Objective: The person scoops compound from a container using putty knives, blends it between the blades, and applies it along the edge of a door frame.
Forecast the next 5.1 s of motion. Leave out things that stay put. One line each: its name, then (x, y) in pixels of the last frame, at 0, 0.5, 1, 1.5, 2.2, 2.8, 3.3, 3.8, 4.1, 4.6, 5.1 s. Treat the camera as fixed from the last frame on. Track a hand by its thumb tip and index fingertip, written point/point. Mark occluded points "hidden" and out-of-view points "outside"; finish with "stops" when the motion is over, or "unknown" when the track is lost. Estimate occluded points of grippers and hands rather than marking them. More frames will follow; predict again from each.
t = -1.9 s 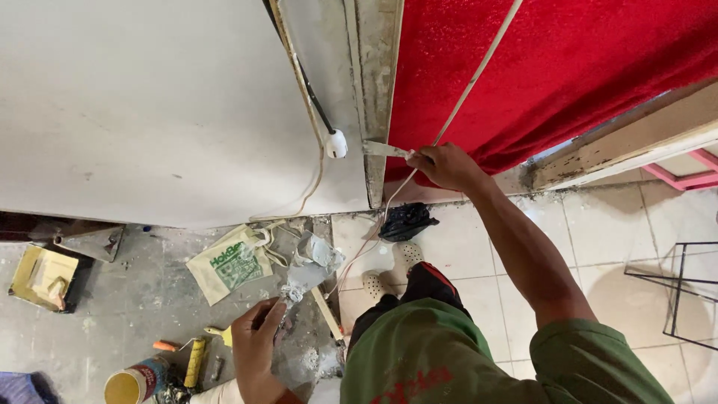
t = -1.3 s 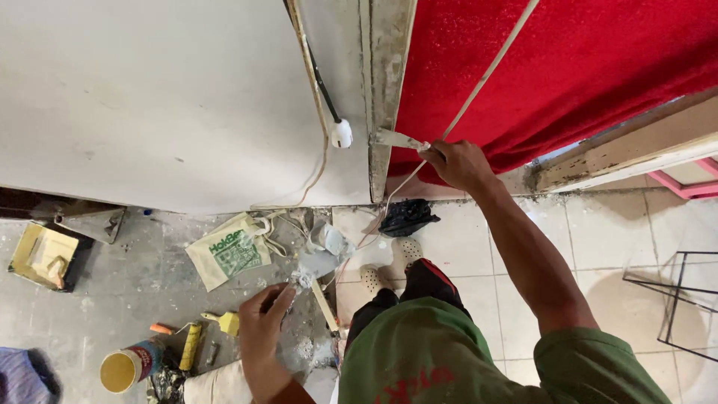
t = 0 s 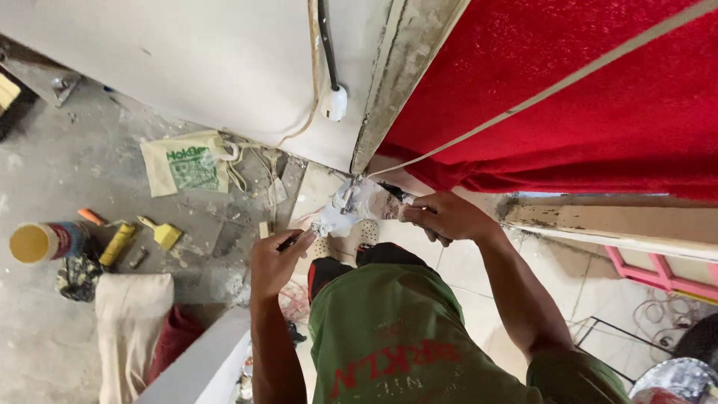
black-handled putty knife loaded with compound: (321, 227) (296, 238) (267, 238) (251, 222) (234, 228) (233, 218) (244, 209) (261, 205) stops
putty knife with smeared blade and red-marked dark handle: (406, 200) (393, 204) (357, 233) (340, 232) (336, 246) (367, 220) (396, 157) (407, 128) (413, 138) (417, 124) (400, 141)
left hand: (310, 236)/(306, 235) (282, 250)/(282, 247) (244, 243)/(248, 237) (230, 229)/(236, 227) (216, 233)/(224, 231) (216, 225)/(222, 221) (227, 219)/(232, 217) (243, 212)/(247, 211) stops
right hand: (405, 211)/(411, 225) (409, 210)/(415, 209) (377, 239)/(380, 218) (349, 251)/(361, 231) (345, 249)/(343, 261) (376, 231)/(374, 246) (400, 173)/(411, 176) (408, 135)/(419, 133) (416, 145)/(426, 146) (418, 131)/(430, 132) (403, 150)/(414, 150)

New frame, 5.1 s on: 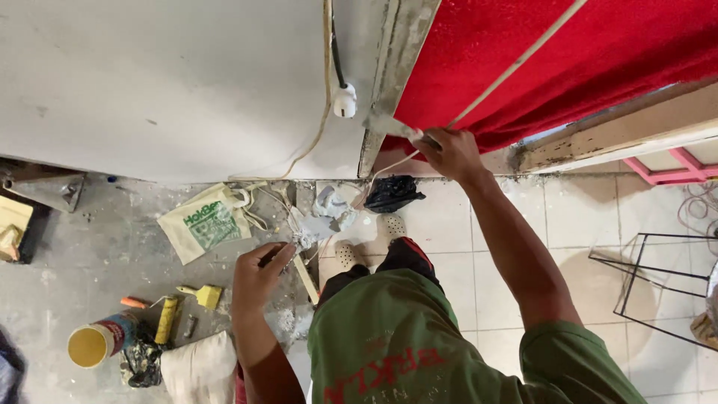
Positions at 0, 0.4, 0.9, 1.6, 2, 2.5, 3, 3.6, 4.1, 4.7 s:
black-handled putty knife loaded with compound: (303, 238) (296, 238) (290, 242) (281, 233) (284, 237) (282, 231) (283, 235) (271, 248) (276, 232) (279, 228)
putty knife with smeared blade and red-marked dark handle: (413, 135) (422, 144) (387, 160) (365, 232) (334, 243) (354, 236) (361, 196) (350, 131) (355, 159) (351, 142)
left hand: (290, 247)/(291, 249) (283, 249)/(285, 250) (277, 253)/(280, 253) (273, 249)/(275, 249) (281, 252)/(280, 249) (277, 244)/(285, 246) (274, 249)/(282, 253) (266, 262)/(267, 265) (271, 242)/(275, 245) (274, 244)/(276, 248)
right hand: (418, 142)/(428, 138) (424, 153)/(430, 158) (388, 166)/(383, 180) (380, 238)/(376, 256) (343, 246)/(348, 272) (365, 234)/(363, 260) (354, 193)/(355, 210) (334, 128)/(324, 145) (339, 158)/(329, 171) (341, 141)/(329, 155)

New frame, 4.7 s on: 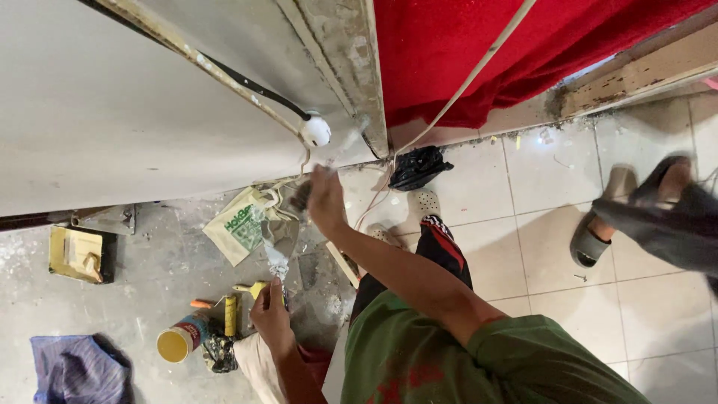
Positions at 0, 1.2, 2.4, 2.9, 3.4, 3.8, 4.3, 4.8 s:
black-handled putty knife loaded with compound: (278, 263) (283, 271) (286, 281) (285, 272) (278, 276) (277, 274) (285, 263) (291, 261)
putty knife with smeared blade and red-marked dark handle: (329, 164) (325, 170) (334, 154) (336, 163) (348, 178) (353, 196) (406, 151) (391, 144)
right hand: (317, 167)/(308, 183) (309, 182)/(303, 194) (316, 159)/(309, 167) (321, 169)/(316, 177) (335, 180)/(327, 185) (340, 204)/(338, 209) (413, 165)/(424, 151) (394, 153)/(404, 138)

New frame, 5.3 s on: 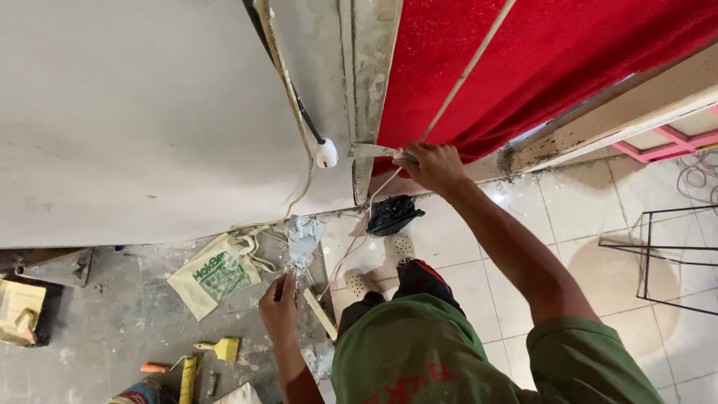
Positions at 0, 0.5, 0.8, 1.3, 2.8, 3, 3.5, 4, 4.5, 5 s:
black-handled putty knife loaded with compound: (298, 259) (299, 261) (294, 268) (294, 275) (305, 265) (306, 264) (300, 265) stops
putty knife with smeared blade and red-marked dark handle: (396, 154) (388, 146) (412, 153) (390, 157) (381, 163) (391, 190) (381, 233) (349, 247) (338, 262) (363, 267)
left hand: (291, 275)/(294, 276) (291, 277)/(294, 277) (286, 284)/(289, 284) (286, 292)/(289, 291) (298, 283)/(300, 281) (298, 279)/(301, 278) (294, 279)/(297, 278) (301, 281)/(294, 277) (302, 279)/(296, 276) (295, 280)/(297, 277)
right hand: (398, 162)/(409, 154) (391, 158)/(403, 147) (409, 164)/(425, 158) (393, 169)/(404, 170) (383, 172)/(384, 174) (391, 191)/(395, 200) (389, 236)/(397, 251) (352, 257)/(368, 268) (343, 274)/(350, 279) (380, 260)/(400, 284)

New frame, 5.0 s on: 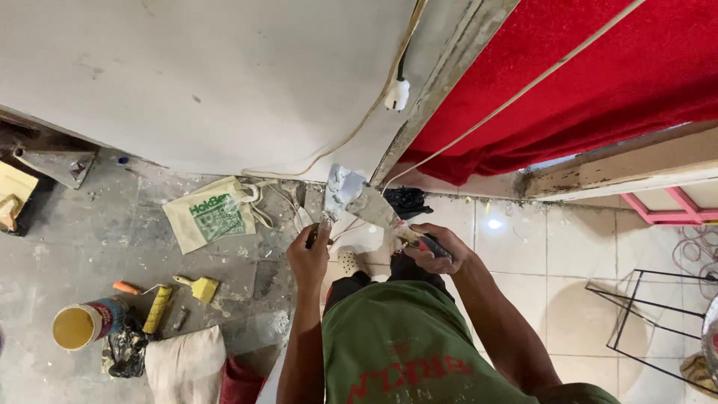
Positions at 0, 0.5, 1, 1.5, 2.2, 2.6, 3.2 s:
black-handled putty knife loaded with compound: (329, 213) (340, 207) (352, 204) (348, 203) (338, 205) (323, 211) (318, 211)
putty knife with smeared blade and red-marked dark handle: (397, 227) (425, 209) (448, 149) (467, 120) (476, 103) (476, 121) (426, 155)
left hand: (326, 225)/(326, 225) (336, 220)/(337, 220) (345, 218)/(347, 219) (343, 218)/(345, 220) (334, 218)/(335, 221) (319, 226)/(321, 227) (313, 226)/(315, 227)
right hand: (416, 223)/(431, 250) (441, 207)/(420, 225) (453, 160)/(460, 158) (469, 127)/(475, 120) (480, 107)/(490, 105) (479, 126)/(488, 124) (425, 165)/(433, 170)

